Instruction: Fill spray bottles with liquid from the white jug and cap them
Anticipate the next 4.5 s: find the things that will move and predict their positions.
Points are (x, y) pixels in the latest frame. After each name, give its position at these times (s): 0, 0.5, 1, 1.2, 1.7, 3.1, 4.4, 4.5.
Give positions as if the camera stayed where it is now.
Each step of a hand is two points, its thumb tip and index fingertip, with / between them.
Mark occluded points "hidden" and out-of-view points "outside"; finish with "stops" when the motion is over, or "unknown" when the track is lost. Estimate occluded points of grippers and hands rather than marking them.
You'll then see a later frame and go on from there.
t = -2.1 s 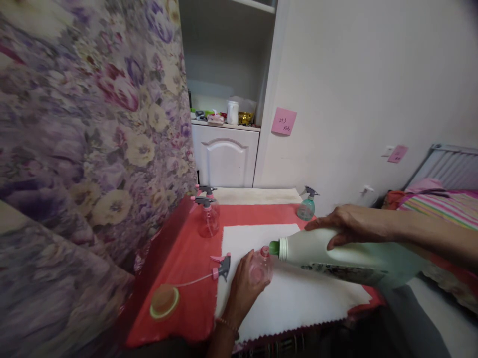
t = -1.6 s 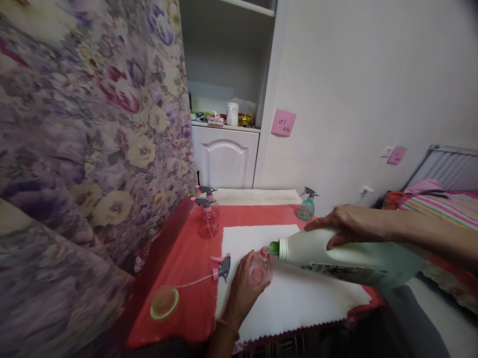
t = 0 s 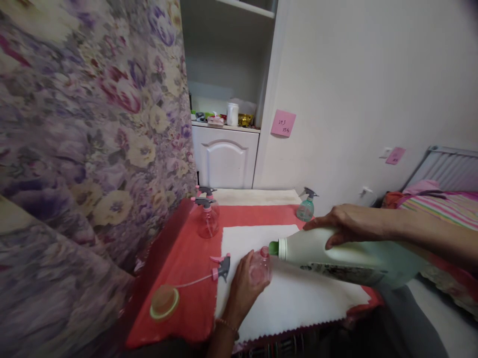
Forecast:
white jug with green spout: (348, 258) (348, 258) (349, 258) (348, 258) (349, 269) (286, 234) (278, 230) (277, 225)
left hand: (263, 280)/(254, 252) (263, 279)/(254, 252) (263, 279)/(253, 252) (263, 279)/(253, 252) (263, 279)/(254, 251) (258, 286)/(248, 254) (269, 286)/(251, 256) (270, 288)/(251, 256)
right hand: (328, 247)/(305, 231) (329, 248)/(306, 233) (328, 247)/(305, 232) (328, 247)/(306, 231) (335, 254)/(315, 237) (291, 260)/(291, 254) (298, 270)/(295, 257) (289, 262)/(287, 249)

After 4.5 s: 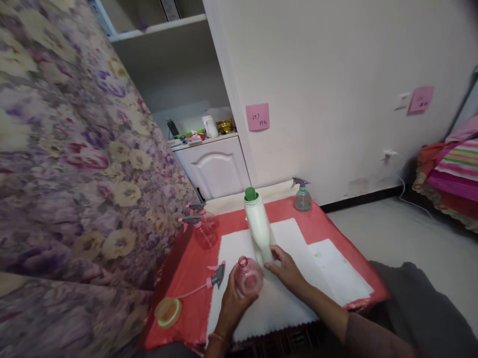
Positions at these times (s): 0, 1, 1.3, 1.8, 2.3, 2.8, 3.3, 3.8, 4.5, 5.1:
white jug with green spout: (258, 229) (251, 222) (255, 219) stops
clear pink bottle: (248, 277) (247, 279) (248, 278) (276, 276) stops
gray and pink spray head with tube: (217, 275) (217, 275) (217, 275) (217, 275) (217, 276) (216, 272) (207, 253) (229, 250) (264, 255) (262, 253)
left hand: (255, 292)/(239, 263) (254, 295)/(239, 263) (256, 290)/(242, 265) (285, 295)/(266, 262) (220, 283)/(221, 272) (212, 284)/(217, 278) (224, 265)/(218, 256) (249, 258)/(244, 252) (274, 261)/(272, 255) (273, 262)/(273, 259)
right hand: (268, 265)/(267, 252) (253, 247)/(252, 238) (278, 269)/(272, 255) (283, 297)/(275, 258) (284, 293)/(275, 262) (284, 296)/(272, 260) stops

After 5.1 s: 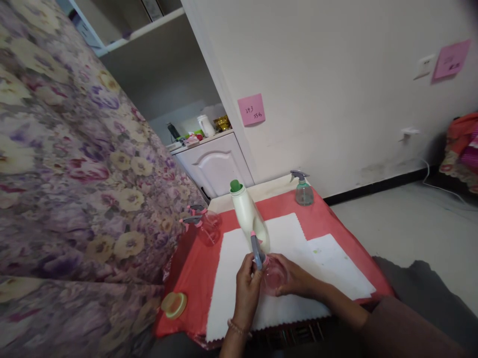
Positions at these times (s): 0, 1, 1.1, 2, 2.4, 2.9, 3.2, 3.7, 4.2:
left hand: (264, 264)/(265, 260) (260, 268)/(260, 254) (260, 269)/(260, 254) (256, 256)/(261, 255) (259, 253)/(262, 253) stops
right hand: (276, 299)/(268, 257) (266, 265)/(261, 261) (265, 266)/(260, 261) (266, 267)/(259, 260) (264, 266)/(262, 260) (263, 267)/(263, 259) (266, 273)/(261, 260) (266, 268)/(262, 259) (267, 272)/(265, 262)

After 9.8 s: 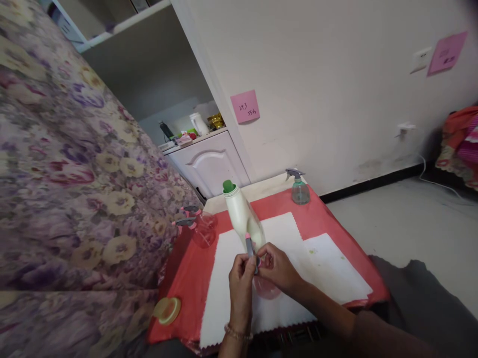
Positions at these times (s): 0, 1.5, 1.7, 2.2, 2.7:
clear pink bottle: (267, 282) (266, 282) (266, 281) (266, 279) (276, 276)
gray and pink spray head with tube: (252, 253) (252, 253) (251, 252) (253, 254) (261, 247)
left hand: (255, 258)/(256, 262) (254, 258)/(256, 262) (250, 258)/(255, 259) (253, 267)/(260, 261) (261, 277)/(263, 270)
right hand: (255, 270)/(259, 260) (254, 271)/(256, 260) (257, 280)/(256, 258) (265, 296)/(261, 258) (288, 276)/(267, 259)

